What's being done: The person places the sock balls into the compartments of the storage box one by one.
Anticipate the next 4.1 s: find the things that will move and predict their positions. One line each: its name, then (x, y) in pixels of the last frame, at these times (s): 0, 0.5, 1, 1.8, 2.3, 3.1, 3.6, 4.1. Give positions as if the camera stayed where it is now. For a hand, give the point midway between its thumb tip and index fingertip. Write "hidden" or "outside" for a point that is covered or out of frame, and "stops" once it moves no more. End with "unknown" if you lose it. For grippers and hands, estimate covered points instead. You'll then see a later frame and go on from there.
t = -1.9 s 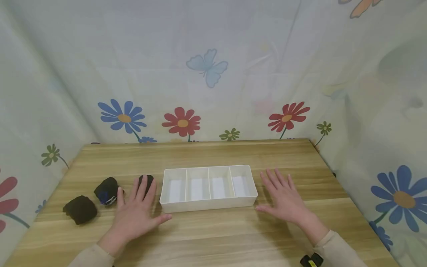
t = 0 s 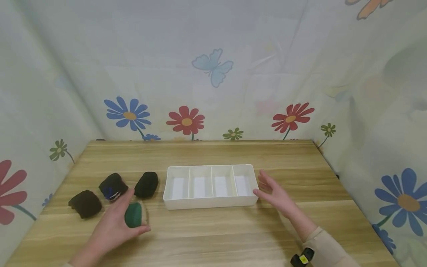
green and beige sock ball: (135, 215) (135, 215) (135, 216) (146, 205) (156, 192) (191, 184) (212, 183) (228, 186)
left hand: (140, 204) (141, 209) (139, 211) (149, 202) (158, 189) (190, 181) (211, 181) (227, 184)

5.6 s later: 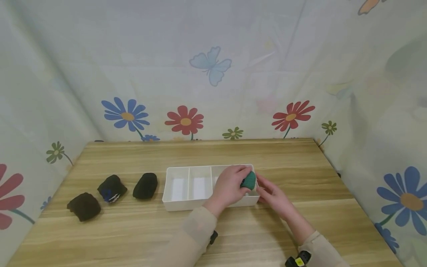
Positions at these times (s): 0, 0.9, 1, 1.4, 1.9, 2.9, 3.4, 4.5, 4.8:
left hand: (246, 176) (244, 176) (242, 177) (235, 177) (217, 173) (169, 167) (156, 170) (153, 182) (151, 184)

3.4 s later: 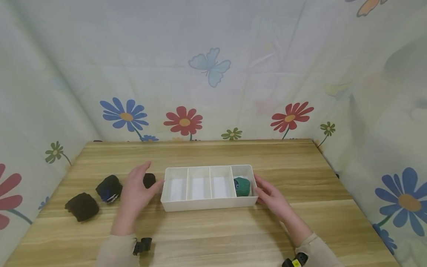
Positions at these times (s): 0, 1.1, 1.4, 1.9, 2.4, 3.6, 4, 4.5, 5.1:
black sock ball: (146, 183) (146, 183) (147, 187) (147, 187) (146, 188) (164, 176) (184, 177) (206, 181) (220, 184)
left hand: (154, 170) (152, 182) (150, 184) (149, 184) (149, 184) (168, 173) (187, 173) (208, 177) (221, 180)

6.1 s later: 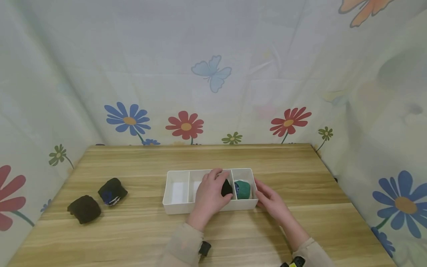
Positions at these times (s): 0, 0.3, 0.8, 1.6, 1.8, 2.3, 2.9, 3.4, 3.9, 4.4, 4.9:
left hand: (226, 181) (223, 180) (215, 181) (186, 180) (178, 181) (161, 186) (134, 194) (102, 192) (92, 193) (88, 197) (90, 200)

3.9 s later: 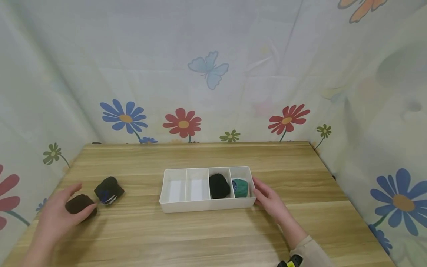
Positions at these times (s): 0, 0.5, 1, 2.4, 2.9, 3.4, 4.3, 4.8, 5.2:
dark brown sock ball: (80, 207) (80, 207) (80, 207) (82, 209) (78, 205) (88, 200) (127, 192) (154, 186) (170, 184)
left hand: (88, 192) (84, 196) (86, 200) (89, 204) (85, 200) (95, 196) (132, 189) (156, 184) (172, 183)

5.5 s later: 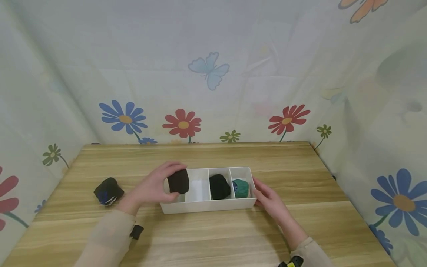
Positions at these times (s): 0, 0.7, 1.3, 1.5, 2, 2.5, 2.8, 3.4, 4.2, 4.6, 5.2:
dark brown sock ball: (178, 182) (193, 184) (197, 187) stops
left hand: (180, 180) (195, 182) (199, 185) (199, 185) (193, 181) (180, 180) (173, 179) (147, 176) (114, 174) (110, 177) (113, 185)

